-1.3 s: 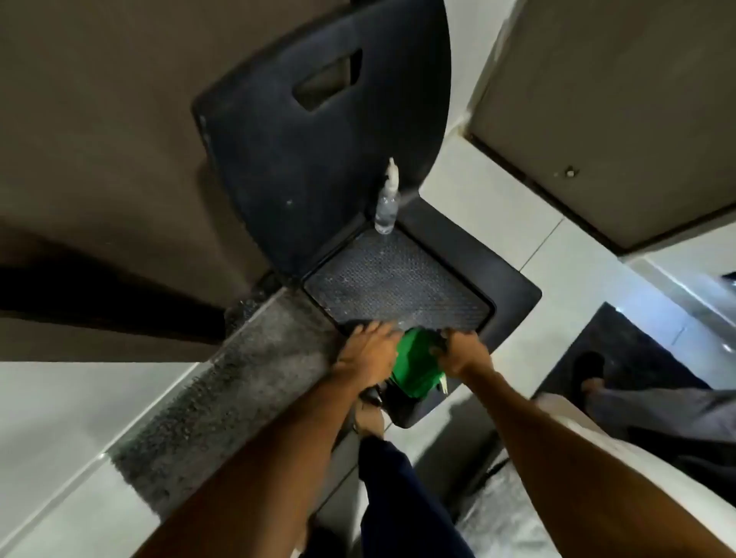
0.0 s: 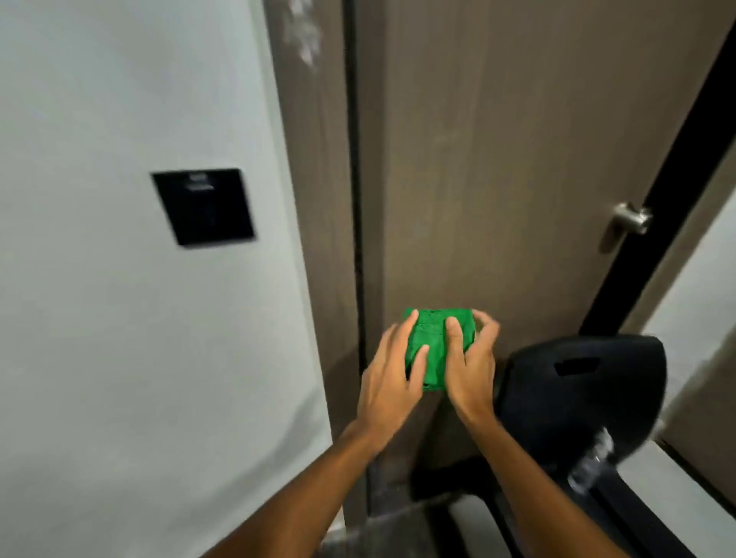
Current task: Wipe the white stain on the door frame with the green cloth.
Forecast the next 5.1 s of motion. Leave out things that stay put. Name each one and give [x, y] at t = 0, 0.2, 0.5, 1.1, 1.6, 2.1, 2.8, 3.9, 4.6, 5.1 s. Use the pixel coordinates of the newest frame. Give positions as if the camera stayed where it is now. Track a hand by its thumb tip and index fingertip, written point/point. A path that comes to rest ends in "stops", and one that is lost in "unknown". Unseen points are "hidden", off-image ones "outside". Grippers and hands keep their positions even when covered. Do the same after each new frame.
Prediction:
green cloth: [438, 345] [372, 255] [320, 110] [332, 93] [334, 67] outside outside outside outside outside
left hand: [422, 348]/[413, 312] [365, 282]/[342, 232] [313, 149]/[284, 83] [233, 35]/outside [233, 34]/outside outside outside outside outside outside
right hand: [454, 322]/[467, 315] [394, 241]/[398, 207] [327, 110]/[320, 66] [284, 100]/[329, 37] [297, 82]/[324, 10] outside outside outside outside outside

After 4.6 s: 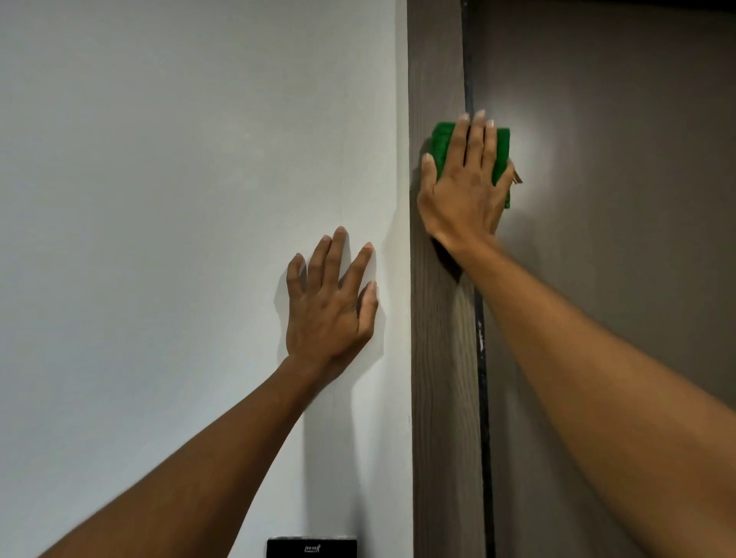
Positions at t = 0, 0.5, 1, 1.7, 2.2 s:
green cloth: [470, 161] [453, 229] [461, 383] outside outside
left hand: [371, 286]/[361, 244] [380, 313]/[367, 268] [370, 468]/[354, 409] [390, 511]/[379, 452] outside
right hand: [429, 159]/[468, 117] [408, 243]/[438, 192] [424, 397]/[448, 350] outside/[469, 520] outside

